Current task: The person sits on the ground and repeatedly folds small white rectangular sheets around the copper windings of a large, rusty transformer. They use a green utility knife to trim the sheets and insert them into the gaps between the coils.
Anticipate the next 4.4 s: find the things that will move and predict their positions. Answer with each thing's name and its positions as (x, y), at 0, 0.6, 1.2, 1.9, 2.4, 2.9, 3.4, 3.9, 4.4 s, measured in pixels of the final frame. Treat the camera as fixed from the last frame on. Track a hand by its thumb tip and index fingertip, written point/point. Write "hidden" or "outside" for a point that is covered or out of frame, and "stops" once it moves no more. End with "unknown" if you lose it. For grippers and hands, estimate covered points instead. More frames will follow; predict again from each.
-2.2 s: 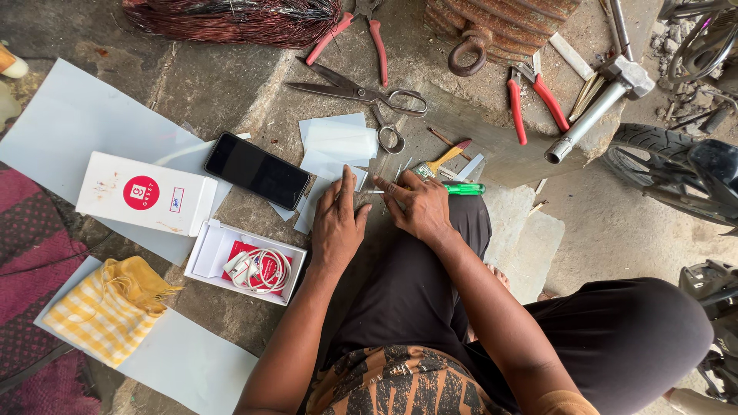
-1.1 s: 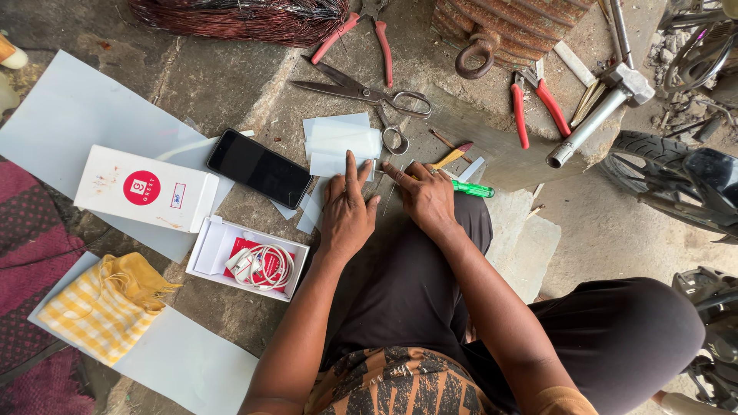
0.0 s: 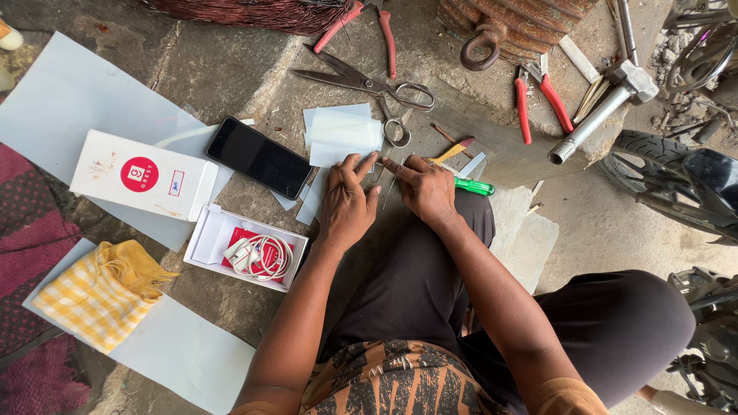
green-handled screwdriver with yellow shaft: (441, 178) (440, 178) (440, 180) (439, 181) (437, 180) (435, 182) (428, 170) (410, 190) (448, 191)
small white rectangular insulation sheet: (340, 159) (339, 156) (339, 156) (340, 155) (341, 154) (339, 152) (363, 168) (366, 192) (417, 216)
left hand: (379, 188)/(358, 154) (376, 186)/(357, 155) (376, 187)/(357, 157) (374, 187)/(356, 156) (376, 189)/(357, 155) (373, 185)/(357, 153) (373, 186)/(365, 181) (354, 178)/(334, 154) (406, 177)/(409, 166)
right hand: (402, 177)/(382, 159) (401, 178)/(381, 161) (399, 180)/(380, 164) (401, 184)/(377, 167) (399, 183)/(378, 165) (393, 183)/(381, 167) (370, 155)/(386, 134) (368, 180)/(374, 169) (429, 178)/(427, 173)

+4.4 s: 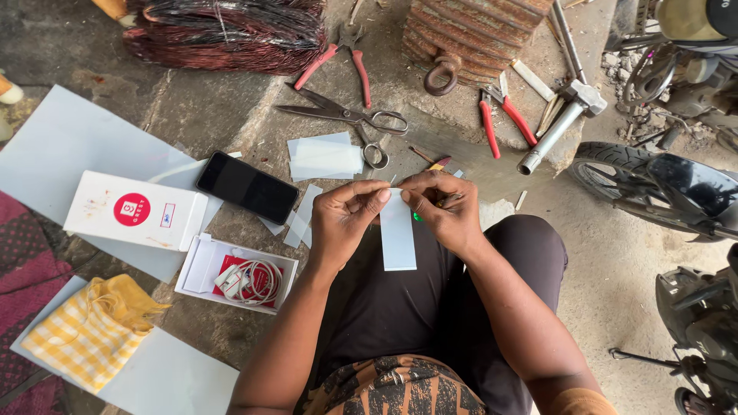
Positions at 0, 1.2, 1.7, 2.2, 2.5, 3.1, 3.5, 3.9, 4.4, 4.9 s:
green-handled screwdriver with yellow shaft: (424, 205) (458, 202) (456, 214) (456, 203) (457, 204) (457, 209) (455, 206) (460, 207) (457, 212) (455, 206)
small white rectangular insulation sheet: (398, 231) (413, 221) (414, 222) (409, 219) (418, 225) (415, 229) (412, 220) (411, 214) (409, 219) (395, 210)
left hand: (385, 195)/(387, 185) (412, 191)/(410, 176) (411, 192)/(408, 180) (408, 187)/(405, 175) (412, 189)/(411, 181) (413, 192)/(410, 183) (409, 192)/(409, 183) (419, 203)/(415, 185) (406, 197)/(413, 190) (417, 198)/(414, 187)
right hand: (406, 194)/(404, 190) (423, 188)/(424, 183) (422, 190)/(424, 184) (419, 186)/(420, 183) (422, 187)/(424, 185) (421, 190)/(426, 186) (420, 190)/(423, 188) (426, 193)/(429, 191) (421, 198)/(426, 197) (423, 197)/(423, 192)

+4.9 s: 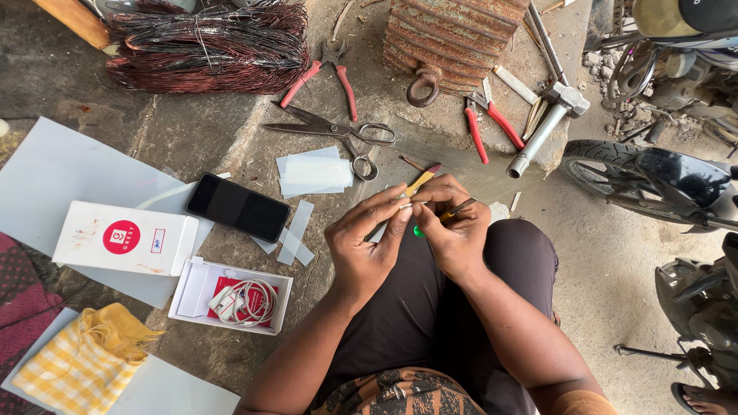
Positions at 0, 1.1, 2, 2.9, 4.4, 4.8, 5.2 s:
green-handled screwdriver with yellow shaft: (445, 216) (433, 204) (401, 222) (409, 218) (402, 220) (404, 219) (403, 213)
small white rectangular insulation sheet: (386, 222) (361, 196) (337, 181) (314, 190) (313, 196) stops
left hand: (406, 210)/(403, 200) (360, 184)/(362, 182) (348, 204)/(353, 204) (351, 239)/(333, 205) (355, 247)/(336, 207) (348, 243)/(337, 209) (347, 244)/(338, 208)
right hand: (413, 208)/(414, 203) (408, 202)/(420, 195) (363, 233)/(349, 216) (368, 219)/(357, 196) (370, 222)/(349, 202) (368, 216)/(350, 201) (369, 213)/(350, 196)

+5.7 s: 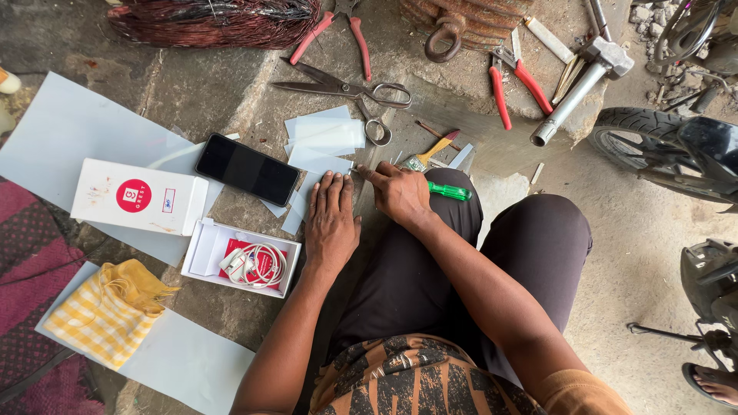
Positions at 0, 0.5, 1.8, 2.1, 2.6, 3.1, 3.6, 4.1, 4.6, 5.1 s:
green-handled screwdriver with yellow shaft: (415, 183) (414, 182) (414, 183) (411, 183) (414, 183) (412, 185) (408, 184) (409, 152) (335, 142) (350, 136)
small white rectangular insulation sheet: (319, 163) (320, 165) (317, 164) (316, 164) (317, 163) (317, 162) (318, 162) (329, 170) (373, 168) (427, 166)
left hand: (359, 216)/(345, 177) (362, 221)/(343, 177) (366, 211)/(326, 156) (365, 211)/(326, 156) (363, 211)/(328, 157) (362, 211)/(328, 158) (361, 209)/(324, 156) (354, 198)/(347, 171) (336, 186)/(326, 189) (409, 161)/(388, 160)
right hand: (377, 181)/(357, 167) (376, 177)/(359, 163) (375, 192)/(354, 173) (373, 190)/(352, 173) (377, 192)/(354, 173) (375, 196)/(352, 178) (371, 194)/(350, 178) (380, 148)/(357, 117) (364, 176)/(334, 141) (429, 182)/(431, 142)

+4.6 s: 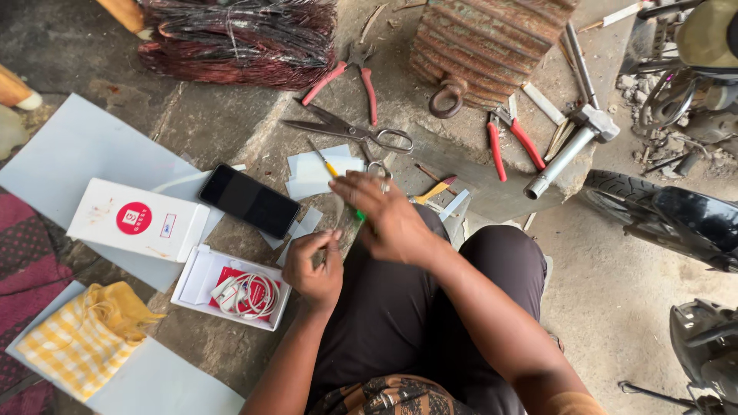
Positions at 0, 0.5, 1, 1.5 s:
green-handled screwdriver with yellow shaft: (340, 184) (355, 179) stops
small white rectangular insulation sheet: (374, 213) (425, 215) (528, 198) (587, 162)
left hand: (337, 230)/(327, 233) (409, 208)/(389, 207) (491, 202)/(490, 183) (557, 172)/(563, 158)
right hand: (365, 221)/(337, 188) (427, 231)/(429, 193) (523, 213)/(532, 174) (584, 176)/(597, 143)

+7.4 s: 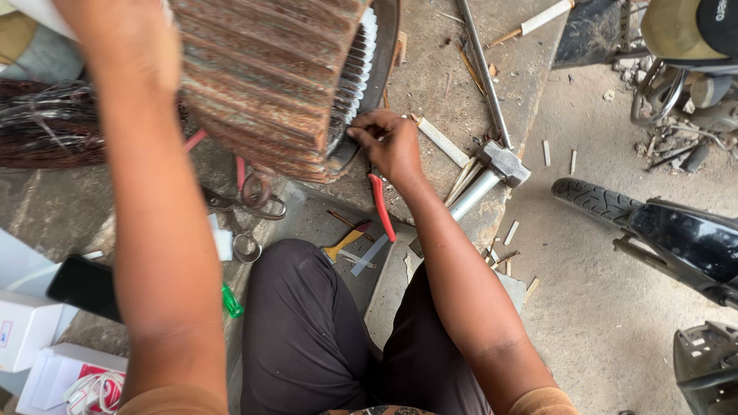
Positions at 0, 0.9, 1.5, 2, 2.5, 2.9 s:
green-handled screwdriver with yellow shaft: (221, 288) (221, 288) (221, 288) (221, 288) (221, 288) (210, 272)
left hand: outside (223, 48)/(224, 48) (228, 67)/(232, 62) (191, 97)/(196, 85) (188, 285)/(153, 264) (207, 275)/(193, 265)
right hand: (350, 132)/(354, 127) (356, 125)/(357, 119) (348, 124)/(351, 119) (345, 121)/(343, 118) (269, 277)/(259, 271) (236, 326)/(215, 300)

